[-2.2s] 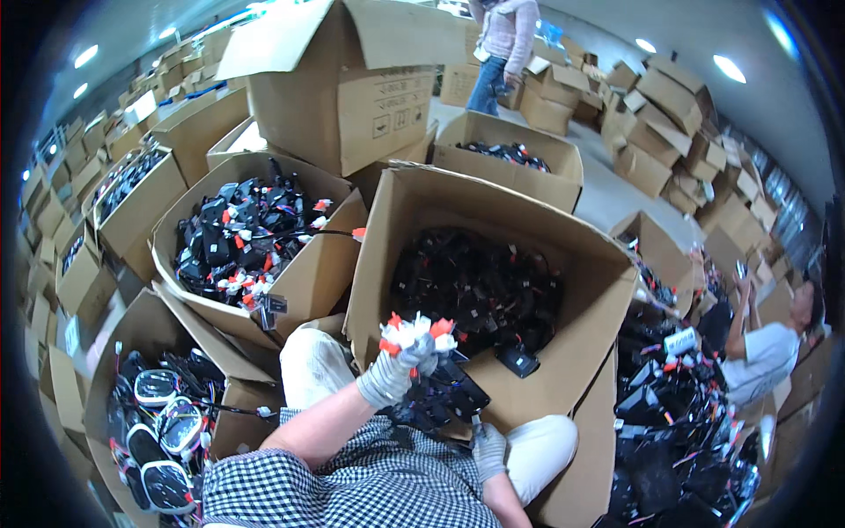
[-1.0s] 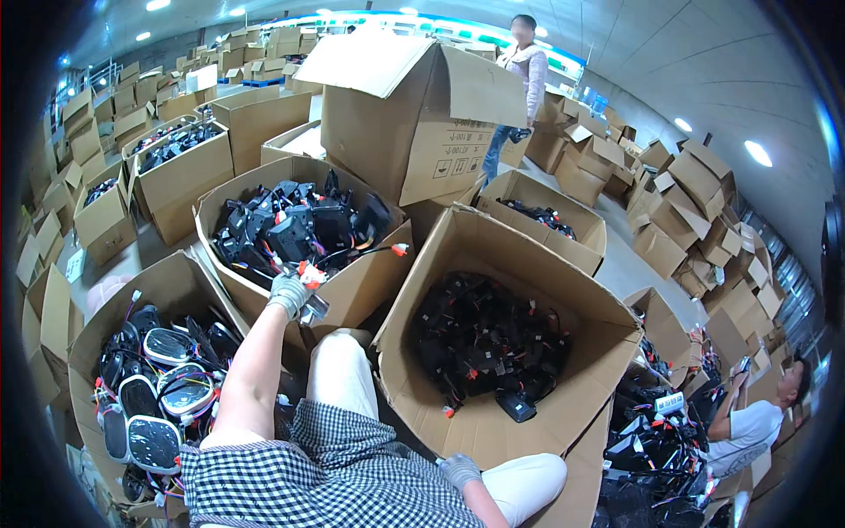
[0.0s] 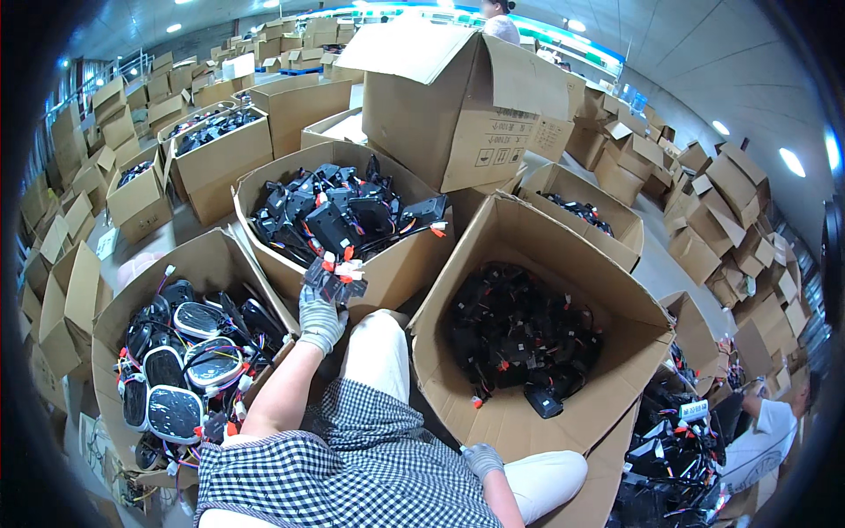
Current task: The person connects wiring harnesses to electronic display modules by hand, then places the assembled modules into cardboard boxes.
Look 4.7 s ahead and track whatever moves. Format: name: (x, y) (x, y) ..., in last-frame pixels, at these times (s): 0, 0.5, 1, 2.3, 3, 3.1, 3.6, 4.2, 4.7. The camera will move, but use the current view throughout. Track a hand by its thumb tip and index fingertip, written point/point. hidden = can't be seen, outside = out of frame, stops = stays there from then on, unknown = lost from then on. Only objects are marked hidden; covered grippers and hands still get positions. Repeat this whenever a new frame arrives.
black display module with wires: hidden hidden hidden hidden hidden hidden (498, 400) (469, 319) (453, 390)
left hand: (352, 309)/(339, 263) (389, 352)/(374, 319) (440, 409)/(444, 386) (524, 358)/(525, 325) (487, 395)/(492, 387) (482, 407)/(492, 401) (511, 396)/(514, 391) (515, 339)/(522, 329) (473, 435)/(474, 427)
right hand: (466, 451)/(470, 453) (464, 450)/(472, 452) (461, 453)/(471, 457) (445, 464)/(442, 467) (451, 458)/(447, 462) (450, 459)/(447, 463) (451, 466)/(454, 468) (489, 439)/(478, 445) (499, 442)/(487, 450)

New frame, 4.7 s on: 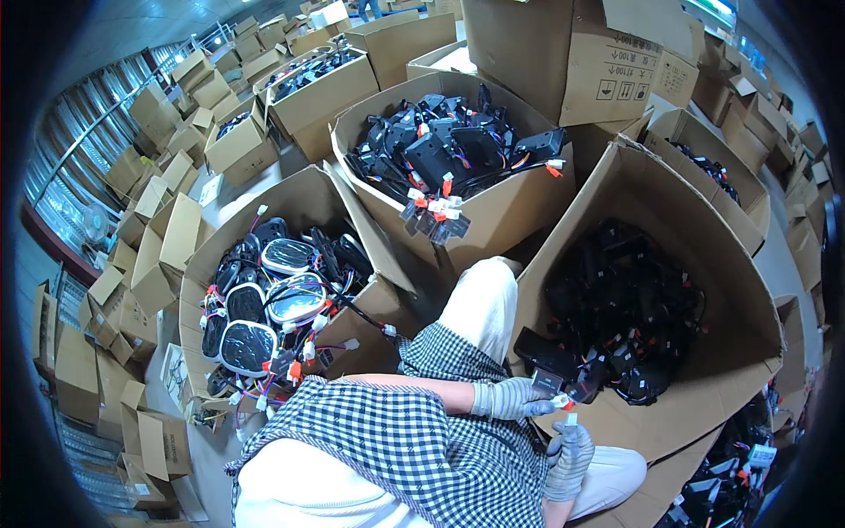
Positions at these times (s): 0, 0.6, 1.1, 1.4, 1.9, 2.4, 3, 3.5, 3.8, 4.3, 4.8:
black display module with wires: (544, 352) (553, 347) (555, 340) (553, 337) (555, 332) (560, 339) (559, 348) (572, 338) (565, 327) (554, 347) (558, 333)
black display module with wires: hidden hidden hidden hidden hidden (544, 394) (608, 408) (577, 379) (574, 367) (561, 382) (565, 374)
test cable with white connector: (570, 420) (544, 411) (526, 416) (525, 412) (589, 374) (505, 406) (573, 387) (556, 408) (542, 390) (533, 414) (513, 410)
left hand: (549, 409)/(555, 400) (525, 408)/(528, 400) (513, 415)/(516, 408) (514, 413)/(517, 408) (521, 379)/(529, 368) (529, 366)/(537, 358) (528, 354)/(527, 363) (536, 380)/(539, 377) (530, 379)/(531, 381) (531, 410)/(525, 405) (512, 402)/(510, 398)
right hand: (573, 426)/(557, 430) (550, 419)/(532, 427) (530, 420)/(519, 427) (530, 415)/(519, 424) (590, 373)/(578, 378) (509, 412)/(508, 410) (561, 402)/(564, 402) (557, 414)/(544, 417) (543, 395)/(543, 395) (535, 418)/(538, 422) (515, 414)/(516, 418)

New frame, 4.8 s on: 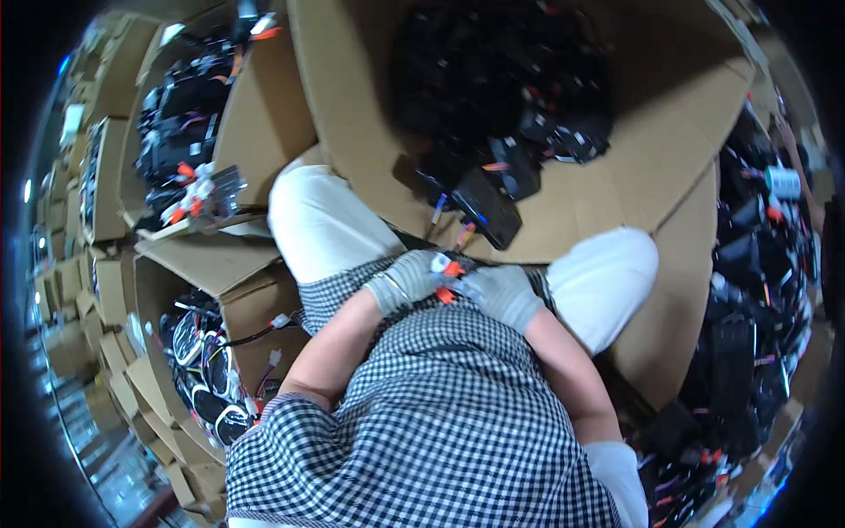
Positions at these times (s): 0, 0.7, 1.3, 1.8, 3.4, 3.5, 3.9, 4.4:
black display module with wires: (442, 172) (457, 172) (458, 178) (462, 172) (455, 167) (468, 173) (456, 170) (468, 172)
black display module with wires: (486, 207) (498, 214) (510, 205) (519, 213) (509, 196) (527, 206) (509, 202) (517, 189)
black display module with wires: (515, 168) (526, 160) (522, 149) (493, 237) (491, 232) (506, 230) (474, 232) (541, 192)
test cable with white connector: (462, 285) (484, 167) (534, 171) hidden (464, 271) (479, 281) (452, 277) (481, 282)
left hand: (452, 280)/(451, 272) (463, 280)/(469, 262) (439, 244)/(448, 253) (449, 234)/(448, 223) (452, 255)/(453, 253) (475, 262)/(473, 264) (443, 262)/(441, 262) (465, 265)/(477, 261)
right hand: (466, 289)/(472, 288) (490, 170)/(486, 171) (536, 172)/(521, 173) (465, 285)/(458, 282) (480, 280)/(480, 273) (492, 286)/(488, 282) (484, 252)/(487, 247) (547, 221)/(534, 201)

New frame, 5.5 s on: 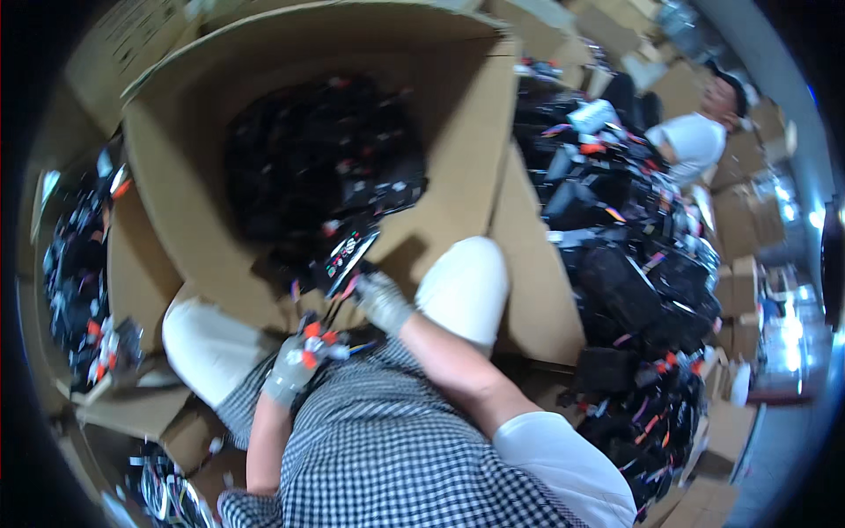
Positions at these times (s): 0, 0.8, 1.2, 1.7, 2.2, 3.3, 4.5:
black display module with wires: (288, 264) (269, 270) (258, 231) (278, 237) (266, 248) (270, 251) (278, 249)
black display module with wires: (323, 264) (298, 285) (298, 246) (305, 243) (299, 250) (293, 253) hidden
black display module with wires: (347, 259) (328, 293) (313, 243) (316, 236) (324, 243) (324, 245) (334, 250)
black display module with wires: hidden hidden hidden (363, 251) (332, 269) (329, 275) (332, 280)
test cable with white connector: (339, 352) (385, 264) (371, 230) (319, 298) (332, 281) (310, 337) (334, 336)
left hand: (323, 341)/(328, 337) (265, 333)/(264, 338) (246, 281)/(257, 290) (270, 238)/(276, 235) (287, 251)/(284, 236) (274, 239)/(272, 238) (302, 328)/(299, 321)
right hand: (356, 281)/(353, 266) (397, 267)/(388, 266) (368, 225)/(369, 227) (328, 296)/(326, 290) (325, 286)/(323, 296) (321, 334)/(317, 329) (330, 335)/(333, 345)

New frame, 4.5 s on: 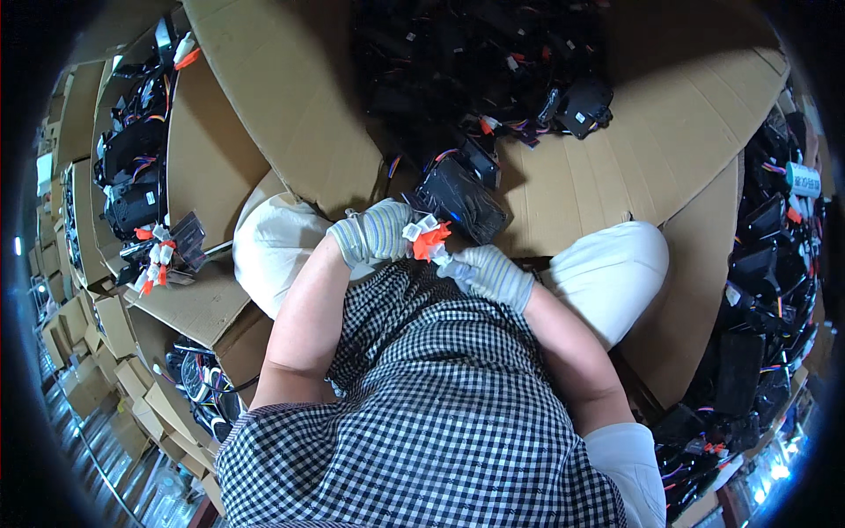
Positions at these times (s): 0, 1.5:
test cable with white connector: (446, 267) (453, 149)
left hand: (411, 249)/(409, 238) (421, 172)/(414, 149)
right hand: (443, 266)/(441, 275) (457, 156)/(468, 154)

